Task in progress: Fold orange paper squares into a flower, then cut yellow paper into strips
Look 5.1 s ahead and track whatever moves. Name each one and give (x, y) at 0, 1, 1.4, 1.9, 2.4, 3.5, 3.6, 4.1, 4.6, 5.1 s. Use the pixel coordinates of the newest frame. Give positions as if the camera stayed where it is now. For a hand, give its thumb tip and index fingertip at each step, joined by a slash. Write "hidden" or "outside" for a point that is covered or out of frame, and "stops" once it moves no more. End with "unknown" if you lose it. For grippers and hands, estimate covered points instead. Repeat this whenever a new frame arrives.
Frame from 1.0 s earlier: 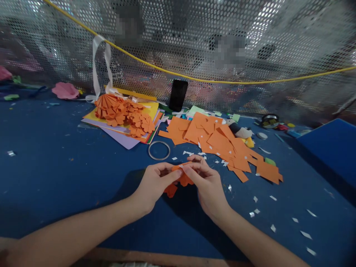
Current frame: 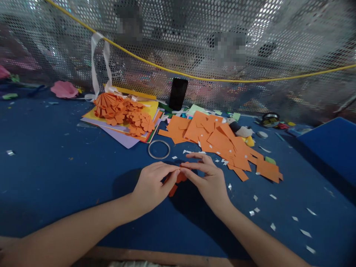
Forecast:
orange paper flower: (181, 176) (178, 177) (179, 178) (180, 179) (180, 174) (178, 176) (179, 171) (170, 158) (170, 159) (176, 169)
small folded orange paper petal: (172, 191) (172, 191) (172, 191) (172, 191) (172, 191) (172, 191) (172, 191) (167, 190) (169, 181) (183, 168)
left hand: (177, 171)/(181, 173) (173, 173)/(175, 177) (174, 174)/(174, 180) (177, 173)/(178, 177) (174, 167)/(177, 169) (178, 169)/(179, 167) (178, 169)/(179, 167) (167, 154)/(167, 153) (168, 154)/(167, 156) (175, 163)/(174, 160)
right hand: (183, 167)/(181, 167) (182, 171)/(177, 174) (183, 172)/(177, 174) (186, 170)/(185, 176) (204, 159)/(198, 155) (184, 168)/(183, 172) (184, 167)/(185, 170) (167, 204)/(160, 188) (177, 182)/(166, 176) (186, 164)/(186, 157)

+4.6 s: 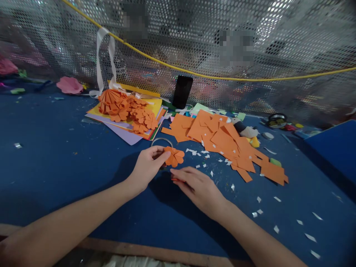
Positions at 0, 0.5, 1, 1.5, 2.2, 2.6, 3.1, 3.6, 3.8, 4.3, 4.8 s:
orange paper flower: (174, 156) (180, 167) (182, 168) (183, 171) (184, 170) (184, 171) (182, 176) (182, 174) (180, 165) (181, 168) (182, 188)
small folded orange paper petal: (174, 178) (189, 166) (188, 167) (189, 169) hidden hidden hidden hidden hidden hidden hidden
left hand: (171, 152)/(171, 154) (179, 161)/(177, 158) (181, 162)/(177, 167) (183, 165)/(179, 171) (183, 166)/(180, 171) (184, 166)/(181, 169) (184, 169)/(181, 174) (184, 170)/(180, 172) (180, 162)/(178, 163) (179, 161)/(180, 166) (169, 156)/(169, 159)
right hand: (180, 180)/(169, 173) (190, 162)/(190, 155) (190, 163)/(190, 160) (190, 163)/(189, 158) (191, 162)/(190, 156) (189, 162)/(189, 156) (186, 165)/(185, 158) (184, 167)/(185, 156) (184, 168)/(186, 154) (187, 165)/(188, 156) (187, 166)/(181, 166)

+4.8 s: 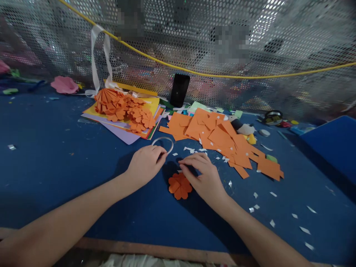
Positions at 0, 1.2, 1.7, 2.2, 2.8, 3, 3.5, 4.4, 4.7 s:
orange paper flower: (180, 185) (180, 185) (180, 185) (183, 167) (184, 169) (181, 166) (181, 168) (177, 169) (178, 169)
left hand: (167, 155)/(166, 157) (166, 157)/(169, 152) (170, 184)/(169, 182) (181, 170)/(183, 171) (182, 170)/(185, 172) (179, 169)/(184, 174) (178, 168)/(178, 171) (173, 172)/(177, 176) (176, 172)/(178, 175)
right hand: (184, 164)/(178, 164) (191, 166)/(187, 168) (201, 151)/(200, 149) (186, 165)/(187, 168) (183, 166)/(182, 168) (182, 165)/(183, 168) (184, 164)/(181, 165) (183, 169)/(178, 172) (184, 169)/(181, 173)

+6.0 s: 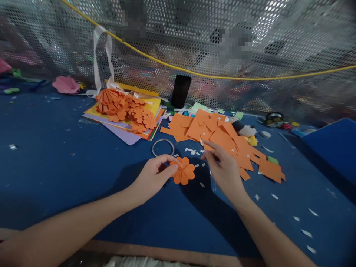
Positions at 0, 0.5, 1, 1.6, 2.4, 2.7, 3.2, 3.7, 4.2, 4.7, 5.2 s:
orange paper flower: (182, 171) (184, 178) (186, 176) (184, 177) (183, 180) (184, 180) (185, 180) (184, 171) (184, 169) (181, 168) (179, 170)
left hand: (177, 165)/(179, 169) (179, 169)/(182, 173) (180, 167)/(179, 170) (175, 168)/(173, 174) (174, 173)/(172, 177) (179, 171)/(176, 176) (182, 171)/(179, 175) (179, 163)/(176, 169) (179, 163)/(177, 168) (181, 169)/(180, 168) (177, 171)/(178, 173)
right hand: (206, 152)/(199, 145) (185, 166)/(183, 171) (189, 161)/(189, 168) (187, 164)/(189, 168) (185, 165)/(188, 173) (186, 164)/(187, 172) (187, 164)/(188, 172) (189, 161)/(182, 162) (186, 163)/(181, 172) (183, 167)/(182, 178) (189, 168)/(185, 161)

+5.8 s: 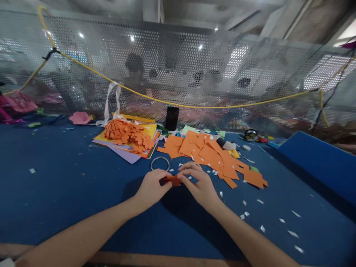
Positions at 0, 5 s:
stack of orange paper sheets: (200, 148) (191, 143)
left hand: (170, 183)/(174, 183) (185, 142)/(182, 139)
right hand: (180, 174)/(178, 177) (207, 142)/(207, 142)

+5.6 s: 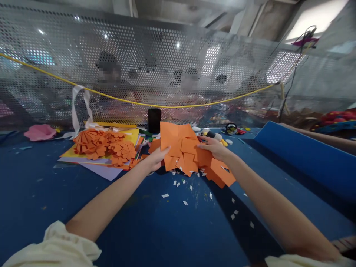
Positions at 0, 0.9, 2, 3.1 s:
stack of orange paper sheets: (180, 148) (181, 142) (183, 139) hidden
left hand: (173, 146)/(174, 145) (169, 151)/(166, 145) (174, 153)/(170, 148) unknown
right hand: (196, 145)/(194, 137) (189, 157)/(187, 149) (186, 158)/(185, 148) (199, 150)/(200, 148)

